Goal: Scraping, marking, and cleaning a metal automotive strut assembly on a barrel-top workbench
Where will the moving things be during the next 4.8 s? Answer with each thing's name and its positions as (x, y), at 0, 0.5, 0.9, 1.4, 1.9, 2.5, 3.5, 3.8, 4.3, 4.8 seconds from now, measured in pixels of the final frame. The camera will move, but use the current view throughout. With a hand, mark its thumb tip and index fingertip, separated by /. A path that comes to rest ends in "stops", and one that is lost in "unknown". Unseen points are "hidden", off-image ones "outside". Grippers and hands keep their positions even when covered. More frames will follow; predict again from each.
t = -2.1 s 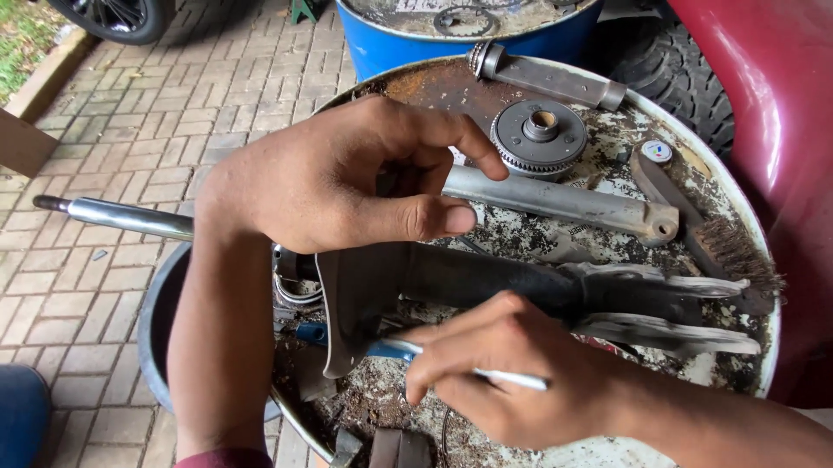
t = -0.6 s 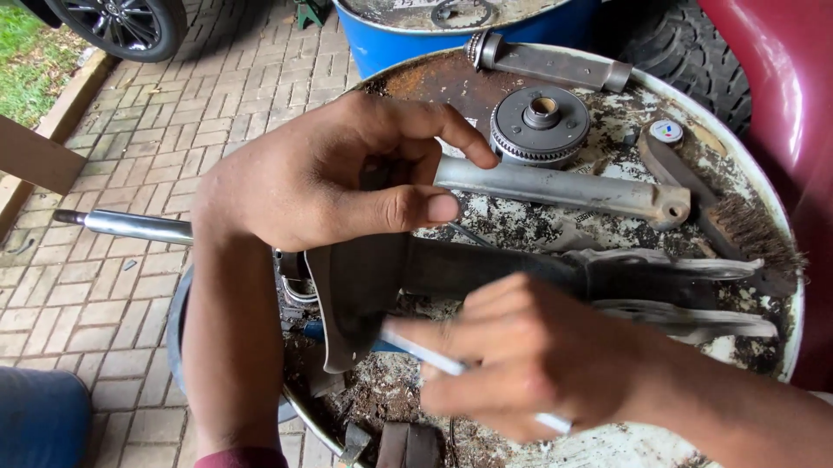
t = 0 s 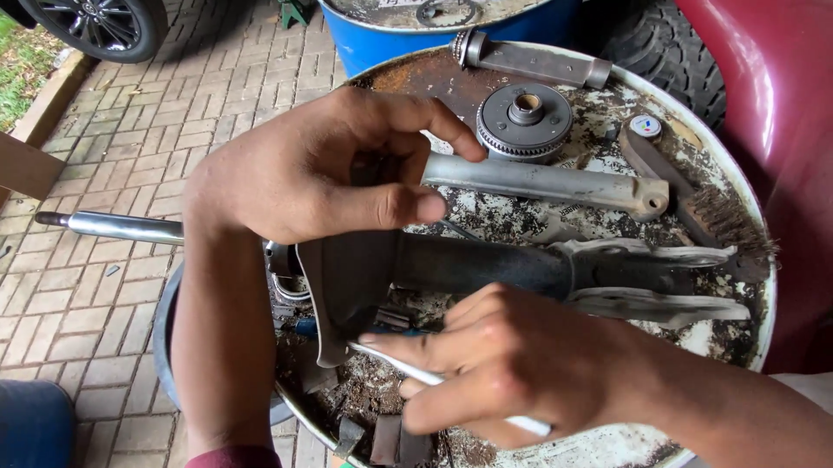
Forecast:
metal strut assembly: (406, 260) (397, 258) (405, 254) (390, 255) (396, 233) (386, 276) (387, 274) (387, 271) (370, 278) (359, 278)
small wire brush with thin silver handle: (445, 383) (456, 339) (445, 362) (439, 369) (435, 355) (437, 386) (367, 355) (367, 354) (397, 353) (386, 347)
left hand: (440, 219)/(480, 172) (430, 188)/(472, 131) (432, 176)/(473, 129) (419, 115)/(449, 115) (382, 20)/(425, 75) (395, 131)/(452, 131) (395, 150)/(455, 170) (398, 152)/(453, 170) (390, 161)/(451, 175) (381, 159)/(441, 177)
right hand: (429, 375)/(427, 397) (433, 344)/(398, 344) (418, 356)/(384, 336) (406, 365)/(375, 342) (409, 360)/(381, 336) (398, 377)/(366, 368) (394, 400)/(370, 373) (391, 401)/(367, 373) (401, 405)/(375, 377) (385, 415)/(368, 386)

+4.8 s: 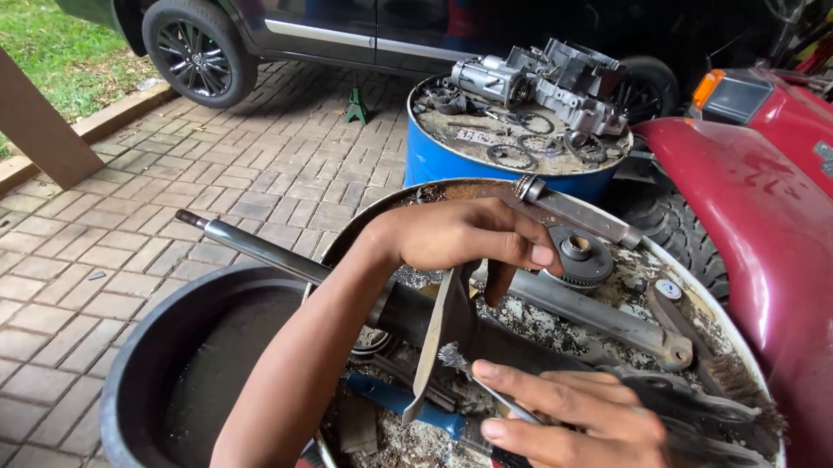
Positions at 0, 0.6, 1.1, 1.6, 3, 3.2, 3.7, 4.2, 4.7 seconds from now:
metal strut assembly: (482, 341) (471, 345) (469, 344) (468, 342) (492, 365) (487, 358) (480, 339) (500, 385) (491, 390)
small wire brush with thin silver handle: (510, 403) (504, 427) (501, 417) (516, 417) outside outside (722, 380) outside outside
left hand: (545, 256)/(562, 281) (543, 261)/(539, 290) (541, 257)/(541, 285) (541, 258)/(532, 285) (406, 337)/(410, 269) (418, 361)/(416, 279) (408, 361)/(407, 289) (428, 400)/(417, 328) (423, 431)/(417, 371)
right hand: (504, 465)/(487, 435) (488, 461)/(476, 443) (496, 440)/(482, 427) (496, 457)/(479, 400) outside outside/(721, 460) (648, 378)/(694, 354) (584, 448)/(610, 389) (555, 386)/(577, 337)

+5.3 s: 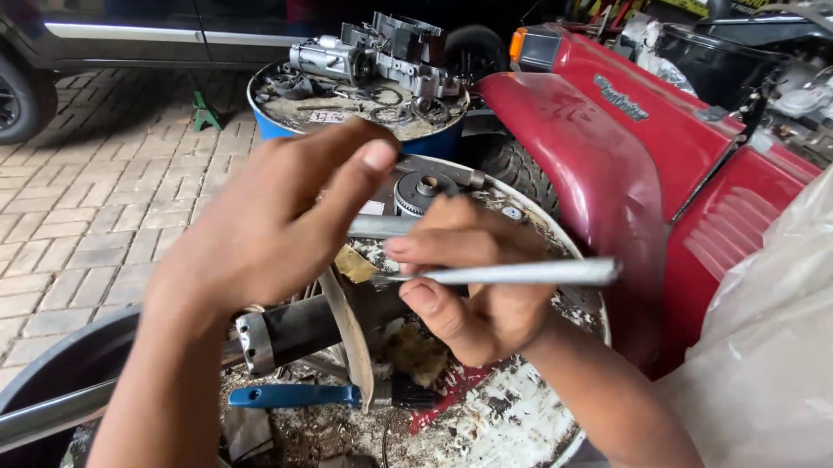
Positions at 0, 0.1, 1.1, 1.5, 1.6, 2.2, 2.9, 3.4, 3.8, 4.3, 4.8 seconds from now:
metal strut assembly: (377, 306) (366, 294) (325, 309) (330, 306) stops
small wire brush with thin silver handle: (501, 273) (503, 286) (349, 385) (363, 379) (360, 386) (368, 386) (365, 393) (375, 395) (370, 394) (370, 389) (381, 405)
left hand: (385, 151)/(394, 172) (387, 156)/(360, 205) (332, 206)/(343, 231) (330, 211)/(341, 231) (332, 211)/(343, 230) (334, 213)/(351, 225) (331, 211)/(347, 223) (335, 214)/(352, 217) (331, 215)/(351, 216) (328, 215)/(352, 209) (322, 212)/(353, 192)
right hand: (419, 281)/(403, 251) (426, 287)/(417, 267) (324, 369)/(305, 363) (330, 371)/(319, 362) (328, 383)/(321, 370) (335, 385)/(322, 374) (333, 395)/(325, 384) (341, 390)/(332, 379) (340, 396)/(331, 379) (345, 395)/(331, 390) (339, 408)/(335, 380)

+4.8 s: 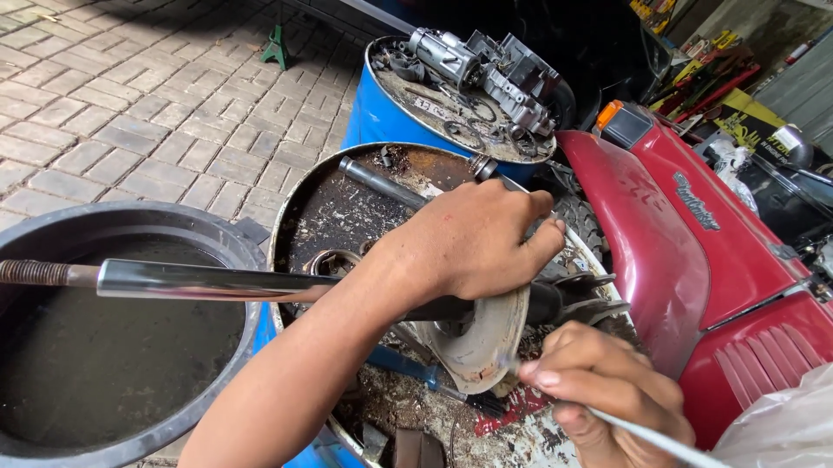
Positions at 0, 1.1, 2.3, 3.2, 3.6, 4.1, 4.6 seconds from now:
metal strut assembly: (502, 306) (505, 305) (524, 296) (457, 255) (477, 259) (472, 259) (465, 258)
small wire brush with thin silver handle: (612, 419) (598, 400) (809, 340) (666, 312) (682, 302) (659, 298) (709, 339)
left hand: (560, 220)/(545, 206) (551, 226)/(518, 246) (553, 204)/(554, 208) (455, 144)/(473, 183) (500, 156)/(489, 151) (458, 194)/(494, 140) (462, 181)/(494, 161)
right hand: (560, 406)/(541, 377) (551, 375)/(546, 371) (751, 309)/(766, 278) (675, 296)/(638, 287) (679, 290)/(658, 275) (655, 288)/(634, 275) (723, 321)/(672, 307)

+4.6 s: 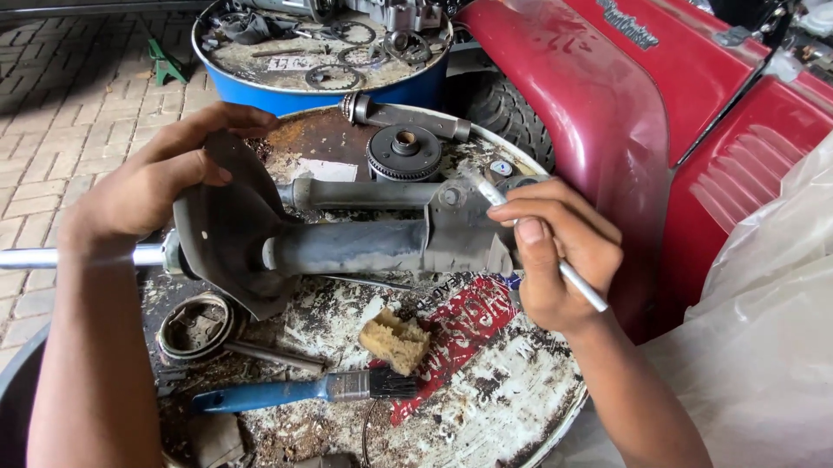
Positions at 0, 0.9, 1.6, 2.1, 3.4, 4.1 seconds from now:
metal strut assembly: (289, 250) (286, 235) (279, 238) stops
small wire brush with thin silver handle: (536, 241) (481, 168) (492, 186) (504, 159) (475, 190) (477, 181)
left hand: (217, 173)/(266, 122) (432, 276)/(416, 198) (427, 271)/(428, 180) (425, 269)/(427, 178) (426, 268)/(428, 172) (426, 275)/(428, 184)
right hand: (532, 217)/(499, 214) (441, 183)/(446, 188) (444, 200)/(464, 220) (459, 180)/(466, 203) (441, 202)/(469, 219) (443, 197)/(426, 191)

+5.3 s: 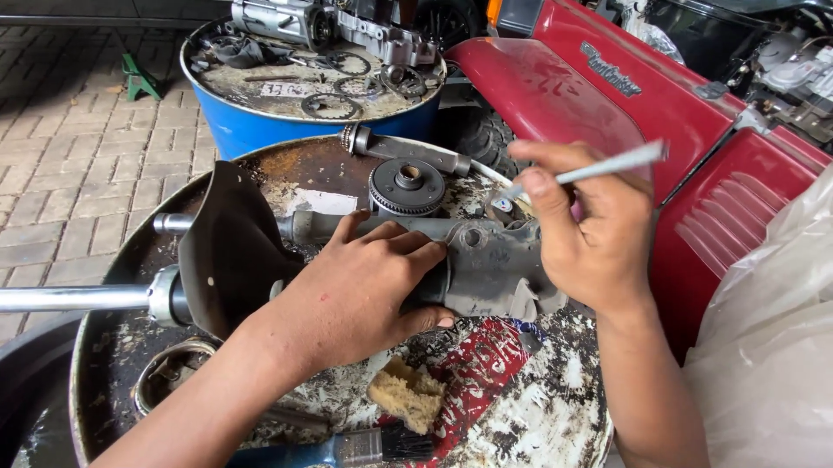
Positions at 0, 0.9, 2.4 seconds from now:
small wire brush with thin silver handle: (579, 174) (561, 203) (550, 237)
right hand: (532, 173)/(517, 155) (512, 205)/(494, 196) (501, 227)/(489, 221)

